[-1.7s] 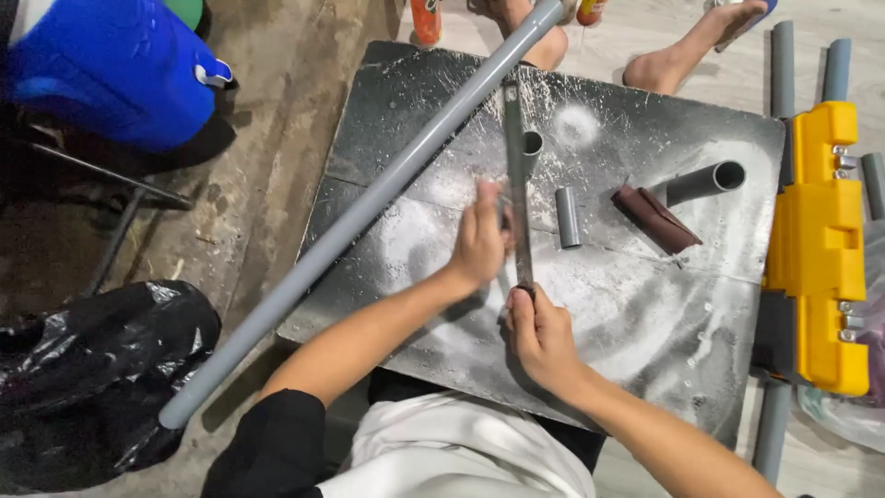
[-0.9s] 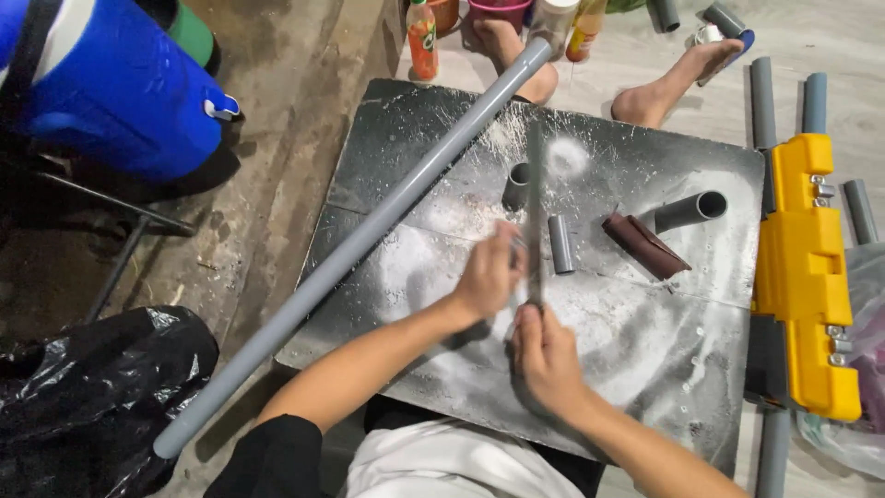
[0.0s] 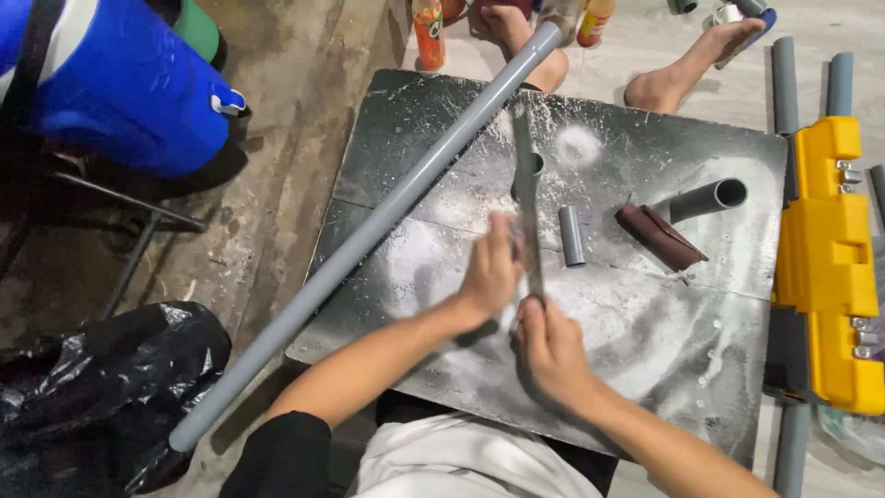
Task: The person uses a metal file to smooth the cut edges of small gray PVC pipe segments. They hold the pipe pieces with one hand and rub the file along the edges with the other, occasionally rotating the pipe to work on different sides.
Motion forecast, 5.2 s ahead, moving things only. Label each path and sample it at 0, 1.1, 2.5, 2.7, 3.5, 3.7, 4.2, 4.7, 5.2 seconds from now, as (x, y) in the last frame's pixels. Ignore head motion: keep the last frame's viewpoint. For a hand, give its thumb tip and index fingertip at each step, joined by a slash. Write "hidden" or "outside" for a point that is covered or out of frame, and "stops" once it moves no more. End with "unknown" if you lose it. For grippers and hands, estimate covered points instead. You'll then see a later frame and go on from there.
long flat metal file: (528, 208) (538, 197) (551, 191) (553, 196) (567, 182) (545, 187) (534, 189) (534, 199) (548, 189)
small cut gray PVC piece: (516, 242) (516, 251) (527, 261) (528, 265) (518, 258) (517, 257) (512, 262) (515, 265) (523, 268)
left hand: (507, 221)/(529, 260) (500, 221)/(523, 274) (510, 238)/(520, 296) (514, 240)/(520, 302) (498, 222)/(520, 270) (498, 221)/(522, 269) (510, 227)/(525, 263) (514, 234)/(523, 272) (519, 238)/(529, 284)
right hand: (527, 304)/(515, 325) (533, 298)/(517, 323) (542, 292)/(524, 316) (542, 299)/(523, 320) (554, 291)/(536, 311) (543, 292)/(524, 314) (539, 291)/(521, 313) (533, 298)/(517, 319) (540, 293)/(521, 315)

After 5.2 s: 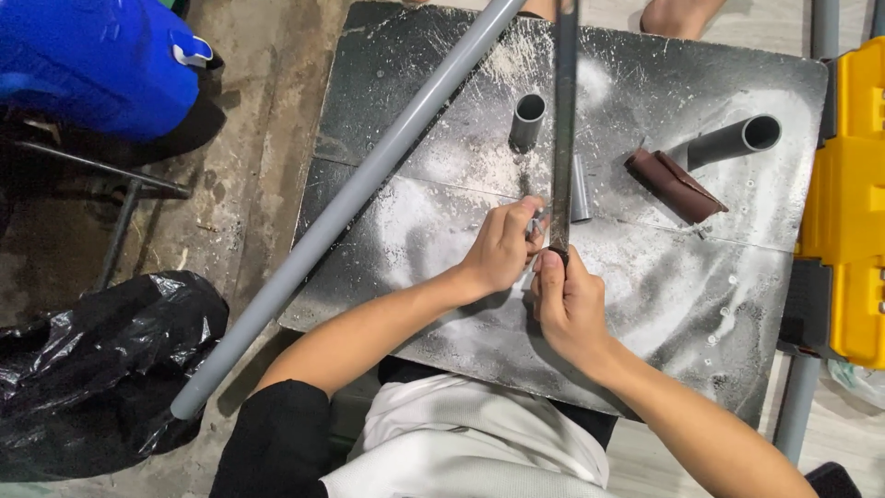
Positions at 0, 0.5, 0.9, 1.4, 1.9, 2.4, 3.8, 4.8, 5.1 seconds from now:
long flat metal file: (564, 130) (591, 121) (604, 125) (605, 122) (713, 133) (571, 135) (587, 135) (539, 144) (541, 139)
small cut gray PVC piece: (534, 224) (550, 224) (561, 233) (559, 232) (538, 205) (530, 215) (548, 231) (517, 207) (516, 206)
left hand: (530, 190)/(540, 241) (540, 195)/(548, 246) (544, 215)/(555, 249) (545, 215)/(536, 252) (531, 193)/(520, 233) (530, 188)/(528, 233) (537, 211)/(546, 254) (514, 174)/(521, 218) (512, 173)/(521, 215)
right hand: (553, 252)/(531, 275) (567, 250)/(542, 272) (577, 246)/(551, 271) (576, 249)/(550, 268) (634, 247)/(593, 258) (562, 260)/(540, 281) (560, 254)/(537, 273) (547, 259)/(528, 283) (547, 260)/(528, 283)

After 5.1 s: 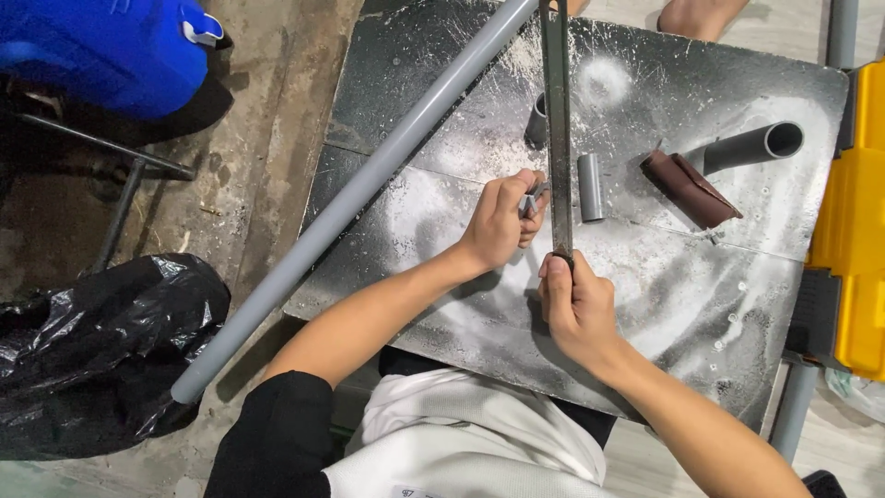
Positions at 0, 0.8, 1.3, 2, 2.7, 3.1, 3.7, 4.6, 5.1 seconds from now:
long flat metal file: (559, 136) (554, 142) (553, 142) (557, 140) (570, 138) (565, 138) (579, 131) (586, 129) (555, 139)
small cut gray PVC piece: (530, 202) (528, 200) (527, 200) (532, 203) (538, 205) (536, 199) (545, 206) (550, 222) (531, 181)
left hand: (527, 169)/(534, 212) (525, 169)/(534, 211) (524, 167)/(533, 209) (528, 166)/(539, 216) (536, 171)/(542, 217) (532, 172)/(550, 201) (542, 175)/(550, 226) (556, 195)/(557, 236) (532, 149)/(537, 185)

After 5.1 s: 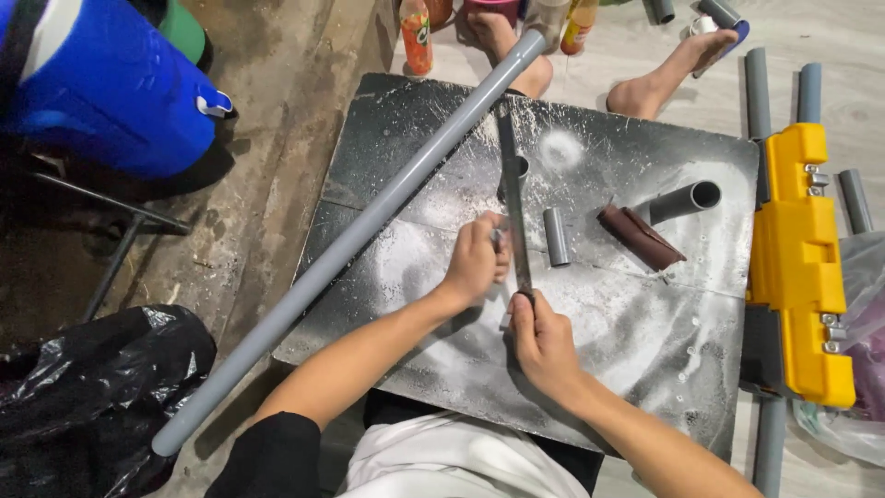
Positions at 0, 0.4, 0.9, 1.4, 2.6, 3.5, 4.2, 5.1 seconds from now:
long flat metal file: (514, 205) (521, 203) (540, 197) (535, 195) (532, 189) (531, 190) (532, 191) (562, 178)
small cut gray PVC piece: (498, 239) (506, 246) (513, 253) (514, 253) (509, 260) (512, 263) (514, 268) (508, 262)
left hand: (497, 213)/(503, 242) (505, 219)/(516, 257) (517, 226)/(521, 262) (516, 232)/(515, 268) (508, 224)/(512, 269) (510, 229)/(517, 274) (510, 229)/(520, 278) (504, 225)/(510, 268)
right hand: (518, 299)/(507, 318) (524, 293)/(512, 315) (534, 291)/(515, 311) (534, 287)/(518, 309) (531, 289)/(534, 284) (536, 289)/(518, 302) (533, 287)/(516, 301) (554, 290)/(530, 296)

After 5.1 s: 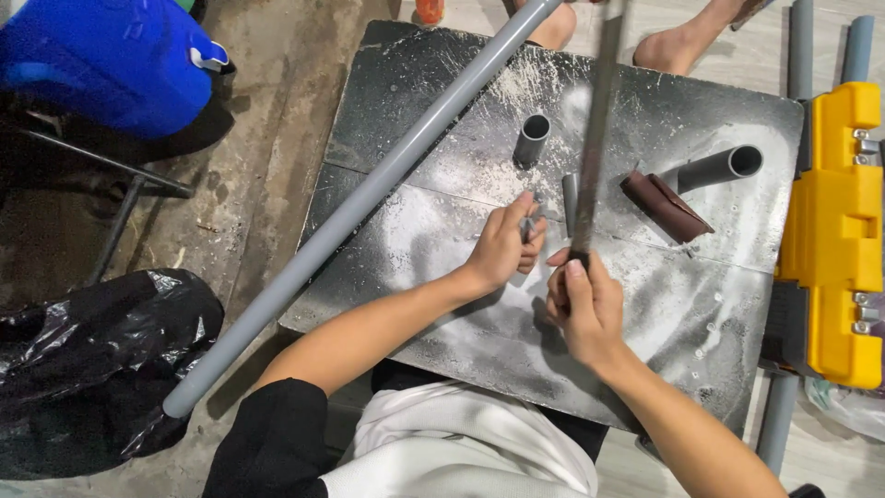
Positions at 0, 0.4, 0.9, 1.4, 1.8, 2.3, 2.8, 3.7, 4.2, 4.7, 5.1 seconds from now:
long flat metal file: (596, 136) (536, 163) (541, 163) (526, 172) (538, 163) (525, 177) (548, 151) (572, 140) (574, 142) (542, 161) (534, 162)
small cut gray PVC piece: (528, 228) (520, 220) (523, 222) (512, 211) (520, 218) (507, 198) (527, 219) (543, 243) (529, 226) (520, 215) (518, 212)
left hand: (526, 188)/(530, 235) (519, 181)/(529, 232) (516, 191)/(531, 229) (499, 173)/(518, 220) (510, 182)/(527, 228) (493, 169)/(513, 211) (524, 191)/(529, 230) (542, 213)/(549, 265) (522, 193)/(528, 240) (510, 182)/(523, 229) (509, 178)/(522, 226)
right hand: (578, 261)/(551, 266) (549, 270)/(526, 281) (547, 267)/(526, 283) (534, 274)/(519, 289) (539, 272)/(521, 287) (534, 275)/(519, 290) (547, 261)/(528, 277) (560, 252)/(538, 268) (562, 257)/(540, 271) (548, 268)/(528, 283) (546, 267)/(526, 284)

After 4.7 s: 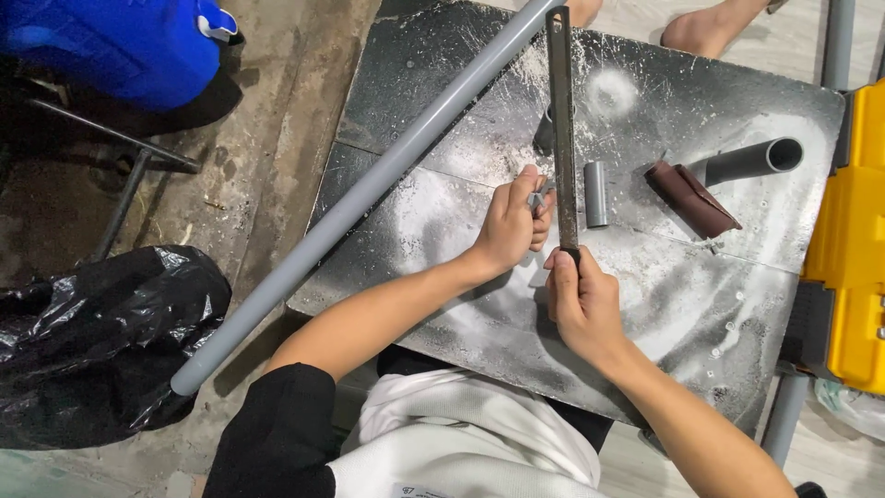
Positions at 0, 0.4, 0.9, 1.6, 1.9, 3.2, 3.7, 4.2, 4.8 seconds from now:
long flat metal file: (564, 141) (556, 142) (575, 123) (582, 120) (586, 123) (594, 108) (586, 117) (596, 112) (587, 112)
small cut gray PVC piece: (538, 198) (535, 195) (552, 182) (560, 171) (562, 163) (563, 176) stops
left hand: (529, 162)/(540, 213) (528, 159)/(539, 210) (547, 132)/(562, 187) (560, 141)/(561, 183) (563, 138)/(561, 175) (573, 152)/(569, 185) (566, 149)/(564, 181) (572, 147)/(566, 176) (578, 140)/(571, 166)
right hand: (566, 255)/(543, 270) (563, 254)/(541, 271) (579, 233)/(556, 249) (583, 227)/(557, 246) (583, 227)/(558, 246) (576, 221)/(558, 238) (573, 226)/(554, 245) (579, 218)/(561, 238) (578, 218)/(560, 237)

